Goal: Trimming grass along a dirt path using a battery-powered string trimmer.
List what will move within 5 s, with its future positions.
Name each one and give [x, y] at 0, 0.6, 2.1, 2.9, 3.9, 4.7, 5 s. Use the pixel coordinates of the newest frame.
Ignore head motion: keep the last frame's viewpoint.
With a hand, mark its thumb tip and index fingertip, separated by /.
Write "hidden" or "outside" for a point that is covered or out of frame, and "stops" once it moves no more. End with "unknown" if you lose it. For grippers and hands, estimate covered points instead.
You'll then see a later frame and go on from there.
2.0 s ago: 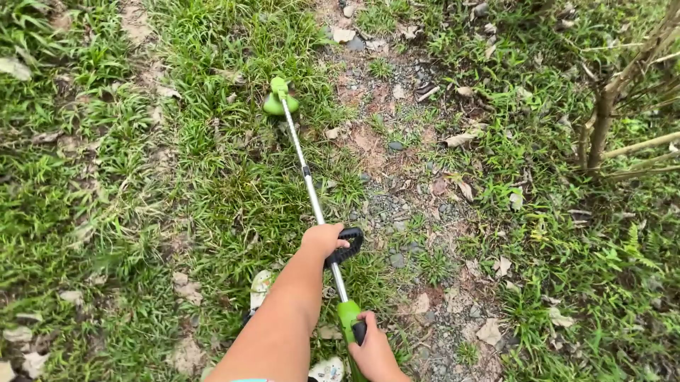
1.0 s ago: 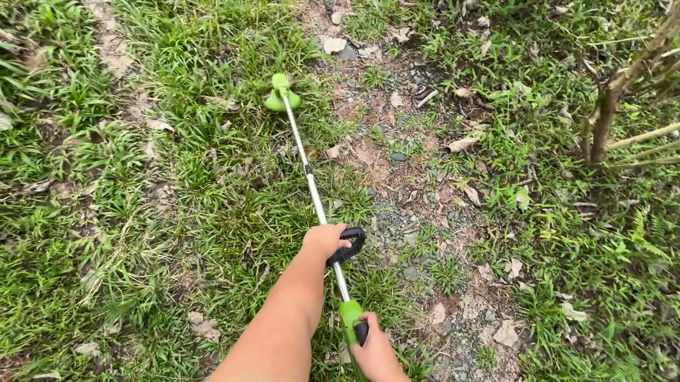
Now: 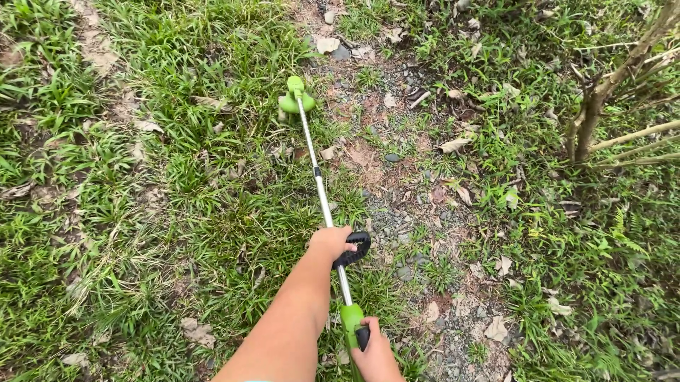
green and silver string trimmer: [325, 208] [292, 211] [272, 223] [214, 155] [305, 163] [320, 218] [309, 236]
left hand: [356, 248]/[346, 244] [329, 244]/[321, 239] [317, 249]/[306, 247] [258, 186]/[249, 185] [335, 200]/[326, 198] [360, 250]/[354, 247] [352, 266]/[343, 263]
right hand: [354, 352]/[360, 328] [348, 347]/[349, 323] [351, 342]/[347, 315] [281, 277]/[283, 256] [330, 301]/[338, 279] [390, 349]/[387, 322] [388, 364]/[385, 335]

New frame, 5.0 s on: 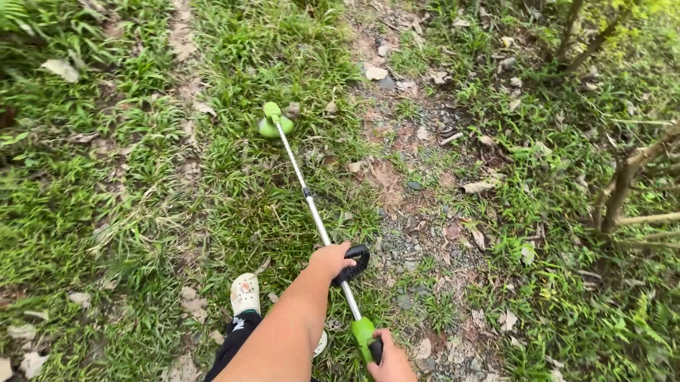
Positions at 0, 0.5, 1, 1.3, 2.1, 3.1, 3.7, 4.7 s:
green and silver string trimmer: [320, 226] [286, 227] [290, 215] [287, 204] [272, 171] [321, 178] [327, 140] [347, 96]
left hand: [354, 263]/[345, 259] [324, 259]/[315, 257] [325, 250]/[318, 247] [320, 238]/[310, 235] [305, 204]/[295, 202] [344, 217]/[336, 213] [347, 181]/[341, 177] [369, 129]/[363, 128]
right hand: [367, 368]/[371, 339] [349, 358]/[351, 332] [347, 346]/[346, 321] [337, 334]/[338, 309] [316, 298]/[322, 276] [332, 315]/[342, 294] [330, 267]/[339, 249] [367, 204]/[373, 190]

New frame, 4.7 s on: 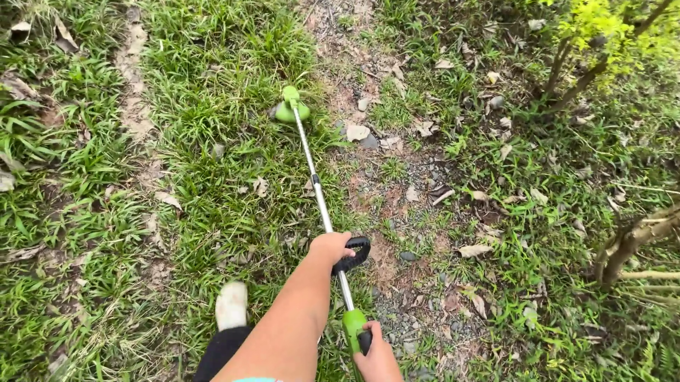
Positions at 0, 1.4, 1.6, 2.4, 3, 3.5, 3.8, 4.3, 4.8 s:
green and silver string trimmer: [324, 214] [276, 160] [283, 156] [306, 143] [296, 111] [295, 82] [303, 74] [329, 88] [308, 76]
left hand: [353, 254]/[346, 250] [306, 194]/[301, 194] [312, 190]/[305, 191] [326, 180]/[320, 180] [320, 145]/[320, 139] [320, 115]/[315, 116] [331, 103]/[327, 105] [354, 109]/[353, 111] [337, 104]/[331, 106]
right hand: [357, 356]/[362, 334] [315, 293]/[319, 270] [315, 288]/[322, 265] [310, 271]/[321, 251] [314, 228]/[322, 211] [324, 192]/[329, 176] [340, 180]/[344, 166] [363, 201]/[368, 187] [345, 180]/[351, 168]

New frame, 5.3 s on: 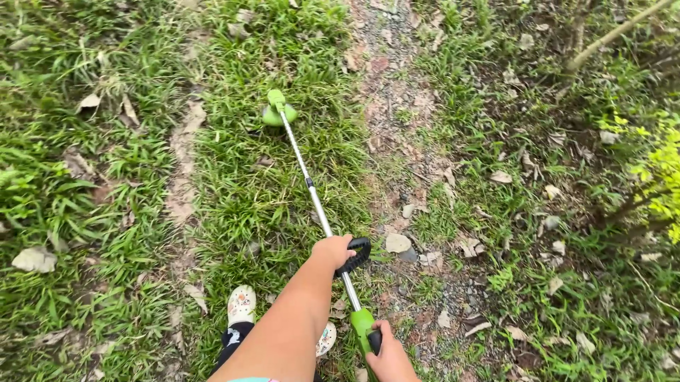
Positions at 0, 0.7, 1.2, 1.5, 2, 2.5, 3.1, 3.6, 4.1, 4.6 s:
green and silver string trimmer: [322, 218] [275, 211] [287, 203] [300, 206] [321, 223] [296, 222] [288, 240] [287, 273] [302, 297] [313, 285]
left hand: [355, 252]/[347, 250] [312, 241]/[304, 242] [317, 238]/[311, 237] [328, 242]/[322, 240] [346, 262]/[340, 259] [325, 258]/[318, 257] [319, 276]/[313, 275] [322, 308]/[317, 307] [338, 337]/[331, 333] [341, 328]/[336, 324]
right hand: [370, 356]/[372, 332] [336, 343]/[335, 318] [324, 341]/[331, 319] [325, 345]/[334, 323] [339, 370]/[347, 343] [333, 366]/[337, 337] outside/[335, 357] outside outside outside

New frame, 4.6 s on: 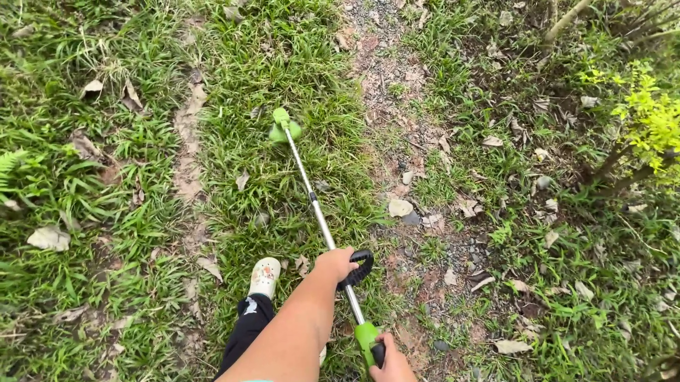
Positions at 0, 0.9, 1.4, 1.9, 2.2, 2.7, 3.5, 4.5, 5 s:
green and silver string trimmer: [325, 231] [314, 172] [334, 136] [345, 111] [350, 104] [352, 96] [329, 66] [296, 40] [260, 33]
left hand: [356, 266]/[350, 265] [339, 205]/[332, 205] [355, 171]/[351, 171] [368, 143]/[365, 143] [371, 135]/[368, 135] [372, 126]/[367, 126] [349, 96]/[345, 97] [319, 69]/[316, 70] [290, 60]/[286, 62]
right hand: [371, 369]/[375, 344] [336, 302]/[344, 280] [354, 254]/[361, 235] [376, 218]/[380, 204] [382, 207]/[384, 192] [381, 192]/[384, 178] [352, 156]/[357, 145] [332, 126]/[335, 115] [313, 114]/[313, 102]

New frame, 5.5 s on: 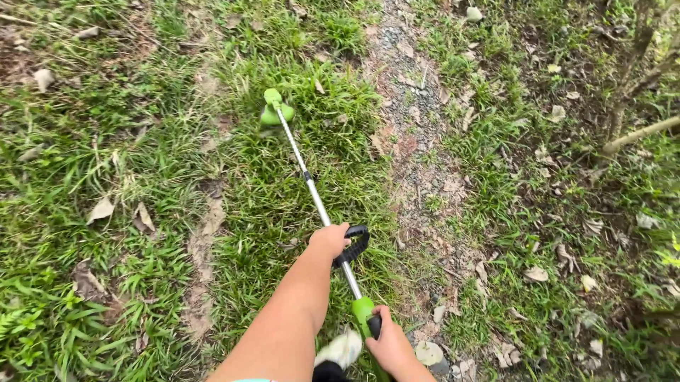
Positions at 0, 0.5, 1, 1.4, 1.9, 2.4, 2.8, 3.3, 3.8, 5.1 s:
green and silver string trimmer: [320, 209] [365, 208] [401, 218] [401, 212] [363, 189] [331, 177] [316, 166] [349, 174] [378, 188] [314, 177]
left hand: [350, 241]/[343, 240] [389, 244]/[385, 240] [423, 255]/[417, 252] [424, 246]/[419, 244] [388, 220]/[382, 219] [360, 206]/[355, 205] [346, 196]/[340, 196] [373, 211]/[368, 208] [397, 226]/[392, 223] [345, 206]/[339, 206]
right hand: [370, 342]/[372, 317] [398, 342]/[403, 321] [423, 354]/[430, 334] [433, 343]/[436, 322] [413, 309]/[413, 289] [390, 293]/[388, 271] [368, 283]/[369, 262] [378, 301]/[384, 281] [392, 318]/[399, 301] [372, 297]/[372, 274]

